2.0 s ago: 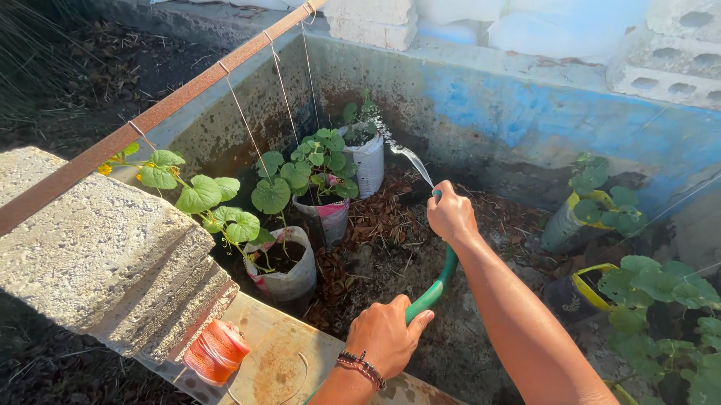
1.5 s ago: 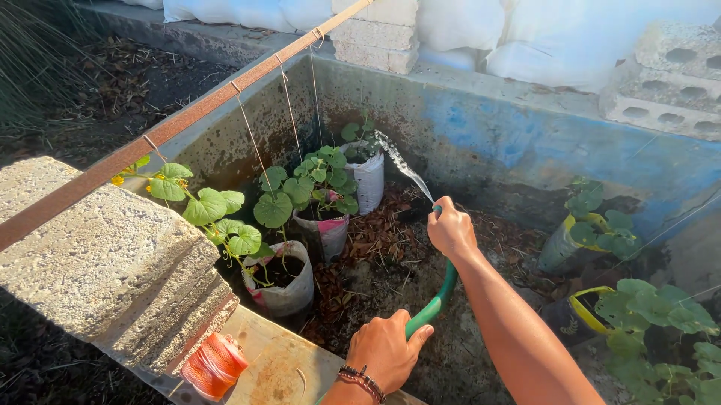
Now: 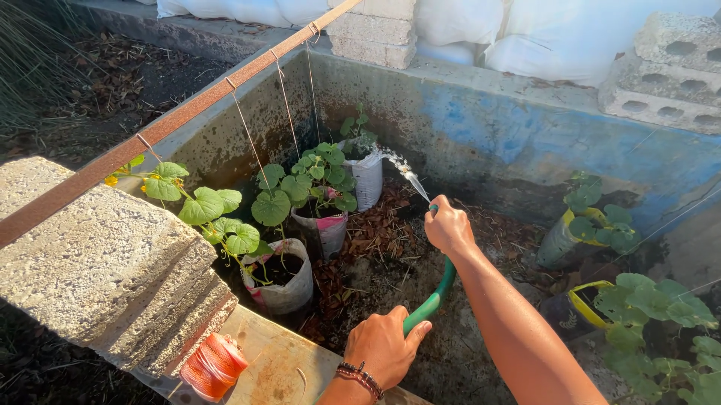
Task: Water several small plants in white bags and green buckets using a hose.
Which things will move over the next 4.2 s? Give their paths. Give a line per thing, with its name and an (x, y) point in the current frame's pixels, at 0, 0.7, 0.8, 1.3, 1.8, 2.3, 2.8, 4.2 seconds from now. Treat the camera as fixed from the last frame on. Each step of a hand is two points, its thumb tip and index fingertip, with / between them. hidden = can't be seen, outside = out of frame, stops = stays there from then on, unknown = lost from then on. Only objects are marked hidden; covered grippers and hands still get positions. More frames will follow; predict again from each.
green garden hose: (439, 294) (436, 296) (435, 295) (438, 295) (441, 293) (471, 331) outside outside
left hand: (429, 323)/(401, 335) (429, 326)/(400, 337) (428, 325)/(399, 337) (430, 327)/(402, 337) (428, 324)/(401, 334) (447, 367)/(414, 372) outside outside
right hand: (430, 213)/(433, 207) (427, 211)/(432, 205) (425, 211)/(430, 204) (430, 211)/(436, 205) (435, 213)/(440, 207) (483, 248)/(486, 245) outside (662, 380)/(667, 378)

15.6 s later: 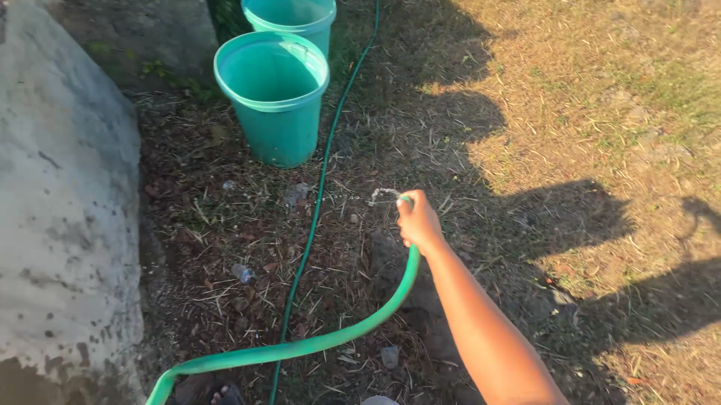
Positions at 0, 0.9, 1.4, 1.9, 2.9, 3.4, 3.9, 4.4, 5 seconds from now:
green garden hose: (355, 331) (439, 120) (433, 24) (426, 4) outside (354, 6) (353, 54) (349, 89) (352, 45)
right hand: (398, 202)/(402, 200) (515, 60)/(509, 68) outside outside (383, 6)/(376, 17) (430, 51)/(431, 59) (382, 99)/(381, 102) (353, 101)/(350, 105) (405, 38)/(402, 43)

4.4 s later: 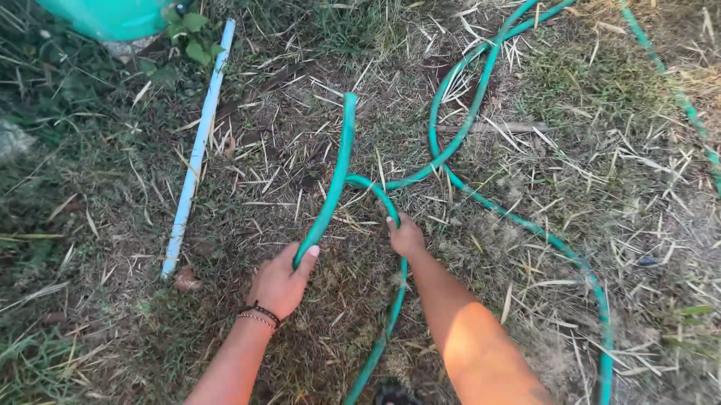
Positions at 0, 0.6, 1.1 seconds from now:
green garden hose: (333, 197) (398, 205) (451, 255)
left hand: (313, 251)/(303, 261) (341, 266)/(320, 260) (378, 283)/(362, 269)
right hand: (388, 219)/(394, 216) (540, 373)/(544, 366) (448, 388)/(456, 377)

